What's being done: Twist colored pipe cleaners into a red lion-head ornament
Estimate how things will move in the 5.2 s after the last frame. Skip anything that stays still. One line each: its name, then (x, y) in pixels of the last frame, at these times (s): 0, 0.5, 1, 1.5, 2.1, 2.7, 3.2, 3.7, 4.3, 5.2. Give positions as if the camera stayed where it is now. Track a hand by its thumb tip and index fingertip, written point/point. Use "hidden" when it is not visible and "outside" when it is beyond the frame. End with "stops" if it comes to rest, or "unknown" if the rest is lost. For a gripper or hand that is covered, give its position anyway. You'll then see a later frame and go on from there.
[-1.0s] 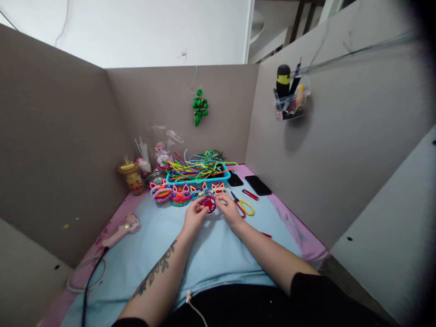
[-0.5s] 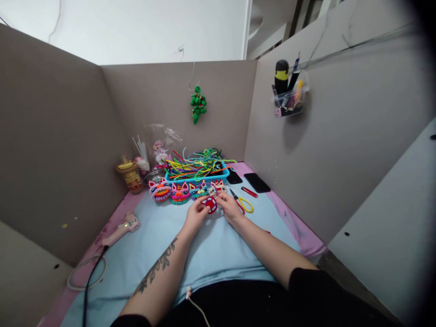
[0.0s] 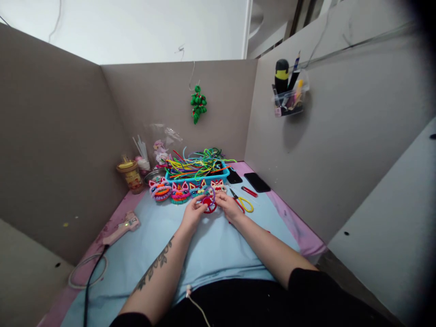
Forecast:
purple pipe cleaner: (213, 194) (211, 195) (214, 194) (215, 193) (218, 192) (220, 198) (221, 200) (219, 204) (214, 207) (209, 197)
right hand: (215, 199)/(215, 201) (211, 206)/(211, 205) (213, 200)/(210, 201) (212, 202)/(211, 201) (223, 193)/(225, 186) (225, 195)/(222, 194) (223, 196)/(223, 196) (219, 197)/(221, 198) (212, 207)/(213, 205) (215, 205)/(210, 203)

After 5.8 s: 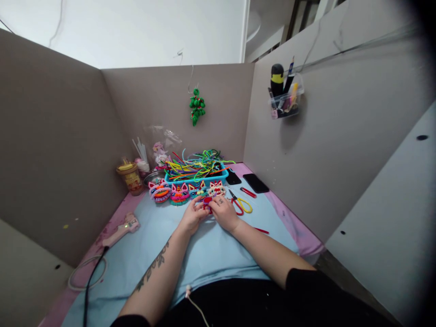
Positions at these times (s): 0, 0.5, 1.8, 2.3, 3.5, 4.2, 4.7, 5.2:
purple pipe cleaner: (208, 201) (206, 209) (212, 220) (220, 216) (212, 197) (208, 200) stops
left hand: (210, 211)/(203, 197) (204, 203)/(201, 194) (205, 203)/(201, 198) stops
right hand: (211, 206)/(209, 206) (207, 216)/(202, 217) (212, 205)/(209, 204) (212, 204)/(209, 204) (209, 207)/(211, 205) (210, 204)/(213, 208) (214, 200)/(213, 200) (211, 205)/(211, 205)

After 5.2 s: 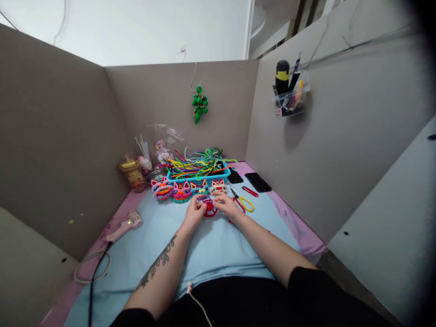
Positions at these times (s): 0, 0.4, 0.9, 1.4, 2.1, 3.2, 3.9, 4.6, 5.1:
red pipe-cleaner ornament frame: (210, 208) (209, 203) (209, 201) (209, 201) (213, 207) (209, 202) stops
purple pipe cleaner: (207, 200) (206, 195) (205, 194) (205, 194) (214, 198) (216, 203) (213, 207) (214, 203) (210, 199)
left hand: (208, 204)/(204, 197) (200, 199)/(196, 191) (208, 203)/(200, 192) (209, 204)/(200, 192) (212, 207)/(206, 196) (209, 205)/(203, 195) (208, 202)/(201, 193) (213, 212)/(200, 190) (211, 211)/(201, 190)
right hand: (213, 203)/(213, 203) (214, 201)/(215, 203) (213, 199)/(214, 202) (214, 200)/(214, 202) (221, 199)/(214, 195) (220, 196)/(217, 195) (212, 204)/(213, 203) (215, 200)/(215, 200) (219, 198)/(218, 192)

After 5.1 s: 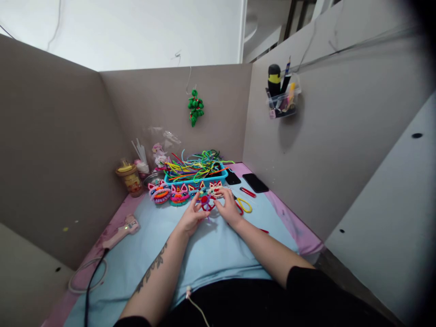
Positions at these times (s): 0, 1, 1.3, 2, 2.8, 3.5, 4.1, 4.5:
purple pipe cleaner: (208, 202) (202, 211) (207, 216) (214, 214) (217, 208) (216, 202) (210, 197) (213, 198)
left hand: (209, 213)/(199, 192) (202, 202)/(192, 194) (200, 201)/(191, 195) (206, 204)/(195, 194) (206, 204)/(198, 196) (208, 206)/(199, 195) (204, 203)/(196, 197) (209, 207)/(199, 196)
right hand: (217, 201)/(216, 194) (207, 221)/(199, 221) (211, 213)/(202, 208) (212, 206)/(210, 203) (212, 205)/(209, 204) (210, 209)/(211, 209) (208, 209)/(209, 206) (211, 204)/(213, 205)

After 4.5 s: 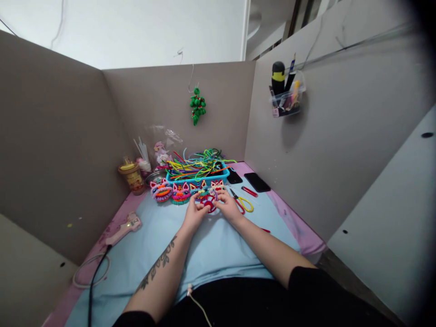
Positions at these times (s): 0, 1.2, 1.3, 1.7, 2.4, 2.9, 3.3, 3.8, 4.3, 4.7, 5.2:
purple pipe cleaner: (215, 196) (208, 193) (209, 194) (211, 198) (210, 200) (211, 206) (211, 207) (212, 200) (215, 201) (214, 203) (213, 205)
left hand: (211, 205)/(201, 194) (207, 202)/(202, 197) (209, 203)/(204, 198) (209, 204)/(207, 201) (208, 205)/(203, 199) (212, 207)/(206, 201) (208, 202)/(204, 197) stops
right hand: (212, 203)/(214, 204) (215, 197)/(215, 201) (213, 200)/(214, 203) (212, 203)/(212, 198) (211, 203)/(209, 201) (212, 200)/(213, 203) (214, 198)/(215, 203) (216, 197)/(215, 198) (220, 200)/(215, 199) (220, 200)/(216, 200) (218, 204)/(213, 203)

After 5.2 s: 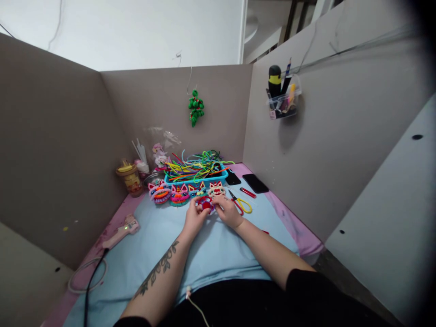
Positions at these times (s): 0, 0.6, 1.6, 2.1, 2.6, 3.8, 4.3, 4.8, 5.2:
purple pipe cleaner: (212, 207) (212, 209) (203, 211) (211, 215) (212, 212) (219, 210) (218, 204) (218, 197) (214, 198)
right hand: (217, 206)/(212, 205) (214, 205)/(212, 205) (204, 228)/(200, 229) (212, 205)/(210, 202) (213, 204)/(211, 204) (211, 207)/(212, 210) (212, 206)/(211, 206) (212, 203)/(216, 206) (210, 207)/(212, 208)

